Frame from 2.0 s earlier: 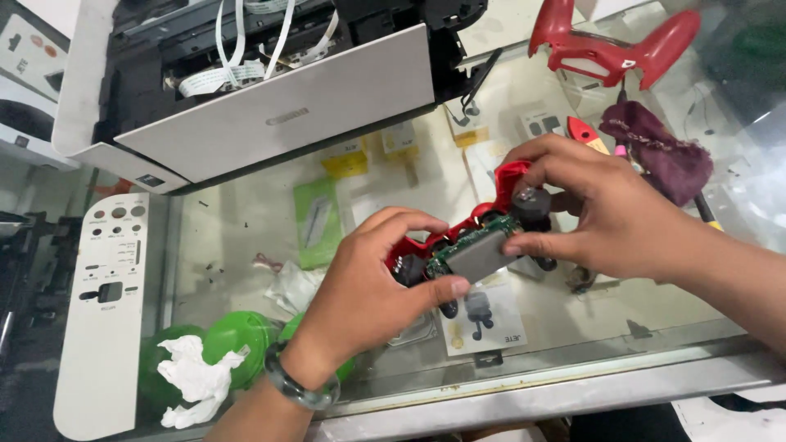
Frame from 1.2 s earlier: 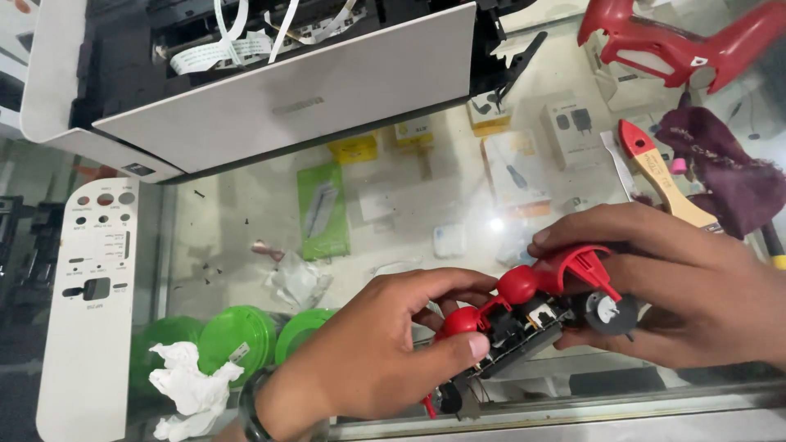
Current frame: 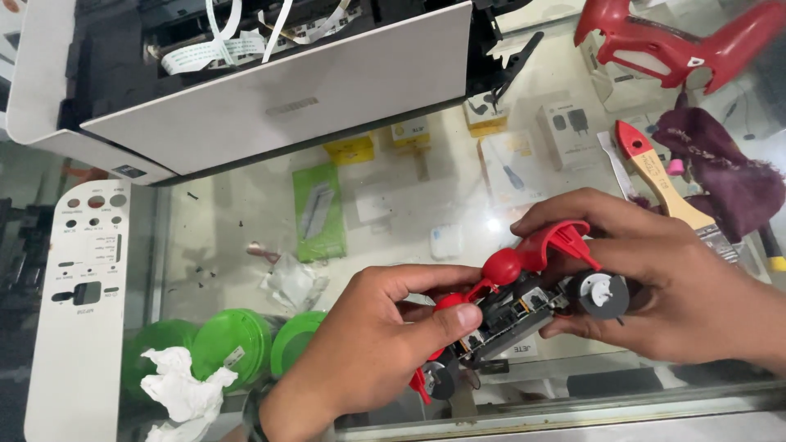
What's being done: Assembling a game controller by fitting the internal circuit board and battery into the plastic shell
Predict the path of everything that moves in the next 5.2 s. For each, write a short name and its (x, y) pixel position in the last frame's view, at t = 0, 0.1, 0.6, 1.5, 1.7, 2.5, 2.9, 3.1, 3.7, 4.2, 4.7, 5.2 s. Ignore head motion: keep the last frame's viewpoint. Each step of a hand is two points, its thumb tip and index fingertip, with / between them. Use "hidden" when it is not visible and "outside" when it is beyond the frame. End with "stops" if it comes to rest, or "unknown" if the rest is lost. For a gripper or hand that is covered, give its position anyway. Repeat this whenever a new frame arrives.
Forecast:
open red game controller with circuit board and battery: (506, 316) (506, 316) (507, 316) (493, 319) (483, 312) (546, 307) (560, 265) (598, 240) (647, 174) (686, 195) (676, 141) (575, 148)
left hand: (476, 315)/(490, 277) (477, 314)/(490, 277) (475, 306)/(490, 274) (464, 306)/(479, 282) (451, 292)/(472, 277) (529, 341)/(536, 245) (573, 288)/(496, 206) (631, 291)/(558, 235) (646, 302)/(614, 118) (603, 358)/(495, 133) (510, 289)/(429, 83) (546, 202)/(525, 96)
right hand: (550, 332)/(532, 274) (550, 336)/(537, 285) (555, 330)/(546, 283) (534, 339)/(534, 292) (526, 325)/(516, 289) (557, 271)/(516, 230) (562, 235)/(560, 191) (582, 201)/(596, 163) (683, 84)/(636, 113) outside outside (697, 238)/outside

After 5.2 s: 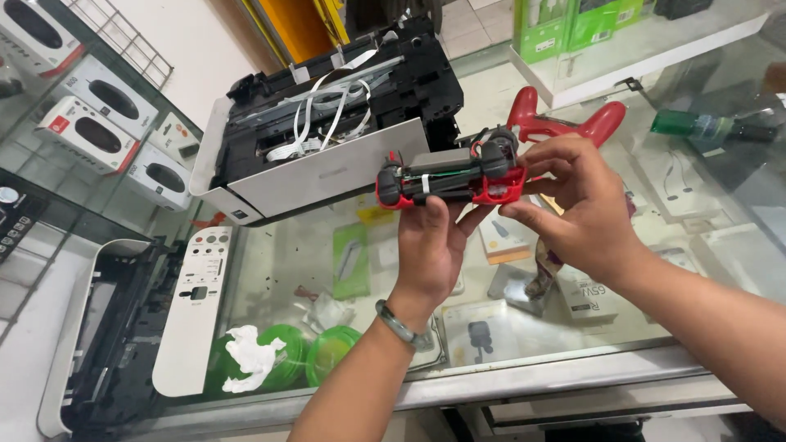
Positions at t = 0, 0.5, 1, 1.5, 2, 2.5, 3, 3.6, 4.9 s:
open red game controller with circuit board and battery: (447, 173) (451, 180) (453, 173) (468, 172) (490, 181) (501, 181) (490, 177) (475, 189) (472, 213)
left hand: (435, 196)/(432, 156) (442, 200)/(455, 174) (437, 191)/(462, 175) (454, 204)/(453, 180) (470, 210)/(469, 183) (478, 212)/(472, 187) (470, 215)/(464, 181) (450, 227)/(440, 163) (434, 267)/(433, 174)
right hand: (506, 208)/(532, 155) (520, 189)/(505, 160) (506, 216)/(506, 156) (511, 222)/(532, 163) (511, 209)/(521, 196) (530, 211)/(531, 204) (531, 193)/(517, 204) (518, 220)/(497, 220) (557, 260)/(553, 145)

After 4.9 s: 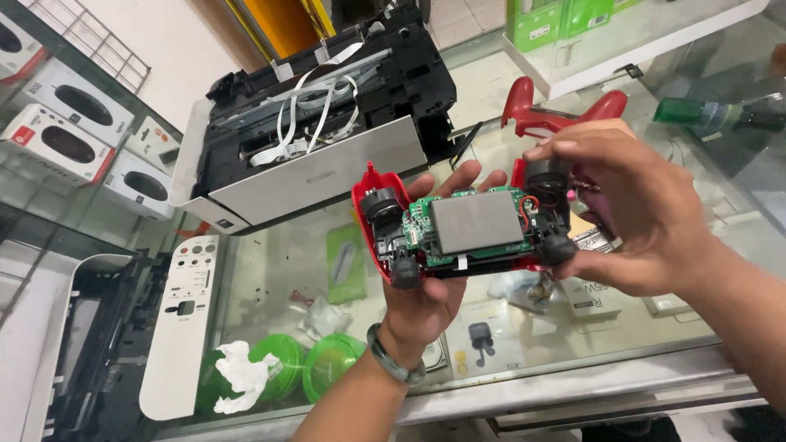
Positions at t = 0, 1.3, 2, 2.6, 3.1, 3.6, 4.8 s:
open red game controller with circuit board and battery: (472, 226) (485, 206) (475, 187) (484, 158) (478, 182) (469, 196) (483, 201)
left hand: (431, 292)/(427, 183) (405, 207)/(482, 187) (405, 198)/(467, 172) (450, 212)/(461, 197) (432, 209)/(467, 182) (392, 201)/(462, 164) (399, 219)/(472, 162)
right hand: (566, 274)/(560, 147) (534, 250)/(544, 186) (538, 220)/(528, 171) (546, 202)/(552, 140) (546, 208)/(539, 164) (518, 209)/(532, 177) (473, 256)/(459, 228)

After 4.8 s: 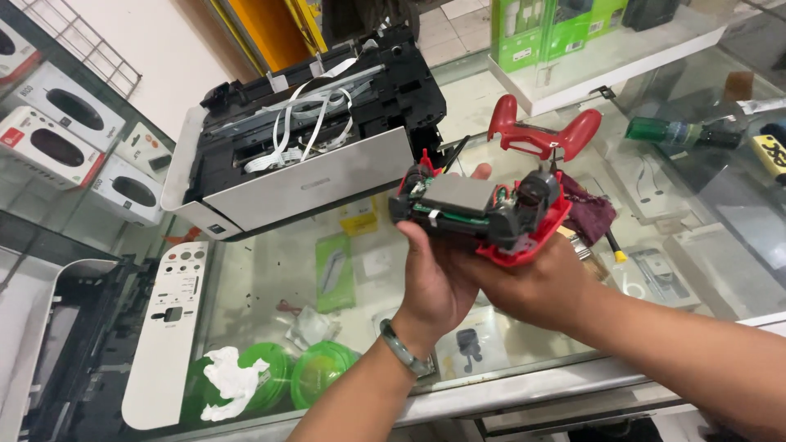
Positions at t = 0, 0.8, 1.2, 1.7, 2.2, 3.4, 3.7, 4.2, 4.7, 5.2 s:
open red game controller with circuit board and battery: (473, 207) (479, 234) (487, 238) (472, 245) (447, 263) (455, 280) (456, 284) (454, 278) (471, 257) (488, 242)
left hand: (394, 224)/(462, 171) (394, 215)/(499, 185) (400, 216)/(507, 190) (404, 207)/(504, 202) (409, 217)/(477, 242) (415, 223)/(527, 228) (417, 224)/(511, 233) (422, 227)/(490, 248) (425, 214)/(496, 227) (417, 212)/(508, 226)
right hand: (464, 259)/(450, 233) (527, 250)/(510, 229) (525, 263)/(508, 250) (519, 259)/(506, 239) (519, 279)/(525, 254) (511, 294)/(490, 287) (512, 291)/(492, 285) (495, 295)/(488, 277) (499, 258)/(501, 253) (508, 250)/(505, 237)

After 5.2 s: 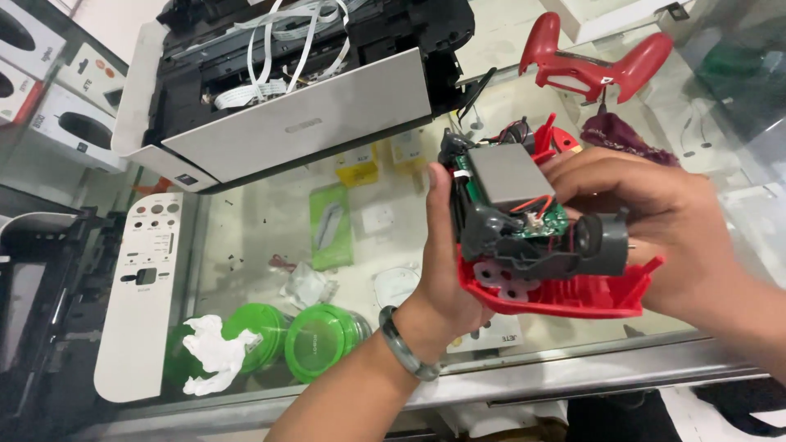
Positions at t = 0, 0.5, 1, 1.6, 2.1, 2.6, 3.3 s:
open red game controller with circuit board and battery: (526, 211) (536, 210) (536, 210) (535, 203) (531, 181) (547, 174) (515, 206)
left hand: (432, 167)/(555, 190) (425, 172)/(546, 141) (425, 178)/(536, 134) (420, 177)/(517, 138) (450, 184)/(514, 147) (510, 210)/(504, 157) (458, 205)/(461, 185)
right hand: (554, 223)/(550, 205) (570, 218)/(545, 192) (577, 212)/(547, 192) (573, 239)/(544, 204) (634, 115)/(551, 136) (571, 238)/(537, 140) (526, 245)/(498, 186)

